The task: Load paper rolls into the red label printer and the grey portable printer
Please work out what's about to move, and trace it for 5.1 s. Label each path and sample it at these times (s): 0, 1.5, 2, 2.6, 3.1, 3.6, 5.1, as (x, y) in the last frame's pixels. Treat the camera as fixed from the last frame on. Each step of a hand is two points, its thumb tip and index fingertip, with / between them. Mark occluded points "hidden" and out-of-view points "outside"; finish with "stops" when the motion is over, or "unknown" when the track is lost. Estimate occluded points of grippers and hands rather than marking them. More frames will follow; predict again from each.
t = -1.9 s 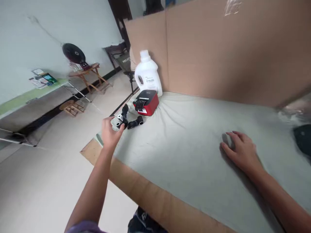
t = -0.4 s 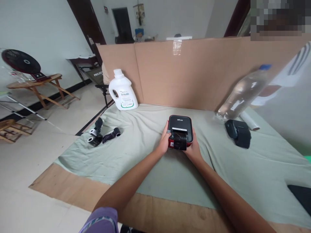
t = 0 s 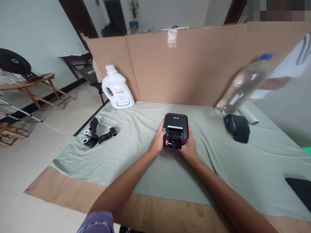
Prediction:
black paper roll with white core: hidden hidden (175, 135) (175, 135) (177, 128) (145, 123) (100, 146)
black paper roll with white core: (113, 132) (113, 132) (113, 132) (113, 132) (113, 132) (113, 132) (128, 121)
left hand: (167, 131)/(166, 118) (164, 128)/(166, 121) (163, 128)/(165, 122) (162, 127)/(165, 120) (175, 130)/(177, 129) (150, 125)/(146, 123) (126, 114)/(132, 114)

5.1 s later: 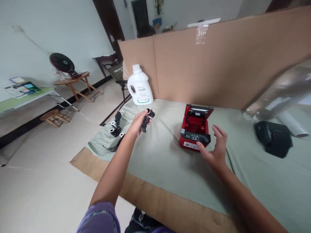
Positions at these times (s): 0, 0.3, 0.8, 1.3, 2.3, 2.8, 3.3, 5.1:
red and black label printer: (195, 129) (195, 129) (195, 129) (195, 129) (199, 129) (196, 130) (196, 130) (141, 108)
black paper roll with white core: (149, 116) (183, 117) (193, 123) (194, 127) (195, 132) hidden hidden hidden
left hand: (148, 110)/(153, 111) (180, 107)/(190, 117) (201, 127)/(199, 114) (188, 140)/(199, 130) (190, 144)/(196, 134) (186, 126)/(186, 119) (186, 128)/(185, 120) (137, 106)/(138, 105)
right hand: (197, 141)/(208, 126) (196, 121)/(193, 114) (197, 122)/(194, 121) (198, 126)/(192, 126) (212, 112)/(208, 115) (208, 130)/(208, 123) (207, 131)/(207, 123) unknown

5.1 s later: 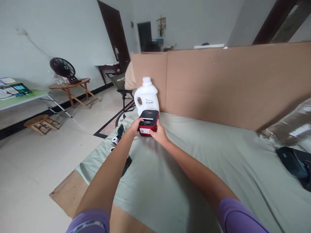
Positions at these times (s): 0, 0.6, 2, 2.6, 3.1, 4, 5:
grey portable printer: (294, 164) (302, 164) (205, 154) (205, 156) stops
left hand: (144, 121)/(145, 120) (183, 152)/(182, 142) outside (201, 148)/(200, 141) (206, 152)/(204, 144) (203, 159)/(200, 150) (202, 156)/(199, 157)

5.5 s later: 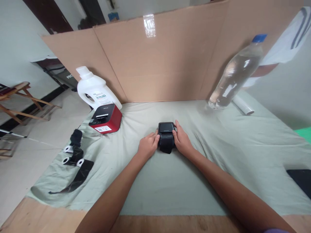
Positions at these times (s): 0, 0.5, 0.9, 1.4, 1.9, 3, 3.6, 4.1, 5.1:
black paper roll with white core: (84, 164) (84, 164) (84, 164) (84, 164) (84, 164) (84, 164) (84, 164) (85, 166) (78, 149)
black paper roll with white core: hidden hidden (166, 130) (166, 130) (166, 130) (108, 148) (102, 146) (103, 149) (103, 149)
left hand: (158, 135)/(159, 137) (160, 130)/(161, 121) (157, 114)/(157, 118) (165, 131)/(167, 122) (159, 111)/(158, 114) (110, 145)/(108, 142) (104, 143)/(100, 147) (101, 159)/(97, 156) (76, 156)/(77, 145)

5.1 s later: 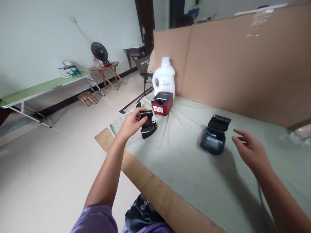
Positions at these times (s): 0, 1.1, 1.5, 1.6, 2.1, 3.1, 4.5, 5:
grey portable printer: (214, 137) (214, 137) (214, 137) (214, 137) (214, 137) (215, 141) (250, 143) outside
black paper roll with white core: (146, 115) (215, 130) (216, 131) (216, 131) (216, 135) hidden hidden hidden
left hand: (149, 118)/(149, 112) (215, 156)/(208, 141) (214, 156)/(208, 142) (214, 157)/(208, 142) (214, 156)/(210, 143) (211, 158)/(213, 156) (246, 136)/(236, 131) outside/(306, 152)
right hand: (231, 136)/(231, 130) (220, 136)/(215, 127) (222, 135)/(212, 126) (221, 133)/(213, 128) (219, 134)/(215, 131) (220, 135)/(219, 130) (261, 142)/(248, 139) outside

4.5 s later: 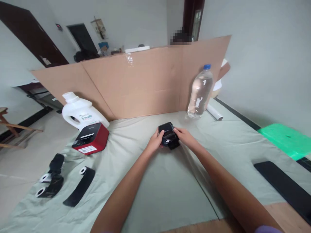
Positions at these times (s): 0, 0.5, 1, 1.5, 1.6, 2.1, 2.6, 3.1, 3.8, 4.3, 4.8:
red and black label printer: (91, 139) (91, 139) (91, 139) (91, 139) (91, 139) (91, 139) (91, 138) (132, 137) (150, 145) stops
grey portable printer: (168, 135) (202, 125) (204, 126) (208, 126) (208, 126) (205, 128) stops
left hand: (165, 130)/(163, 128) (199, 121)/(195, 120) (202, 123)/(198, 122) (205, 124)/(197, 119) (206, 123)/(197, 119) (115, 143)/(118, 138) (82, 140)/(85, 136) (121, 143)/(119, 132) (145, 157)/(135, 141) (144, 158)/(135, 141) (142, 156)/(136, 141)
right hand: (173, 129)/(169, 130) (213, 120)/(206, 122) (214, 120)/(209, 127) (218, 119)/(212, 126) (218, 120)/(212, 127) (184, 126)/(185, 123) (87, 152)/(97, 130) (129, 153)/(141, 129) (148, 163)/(160, 139) stops

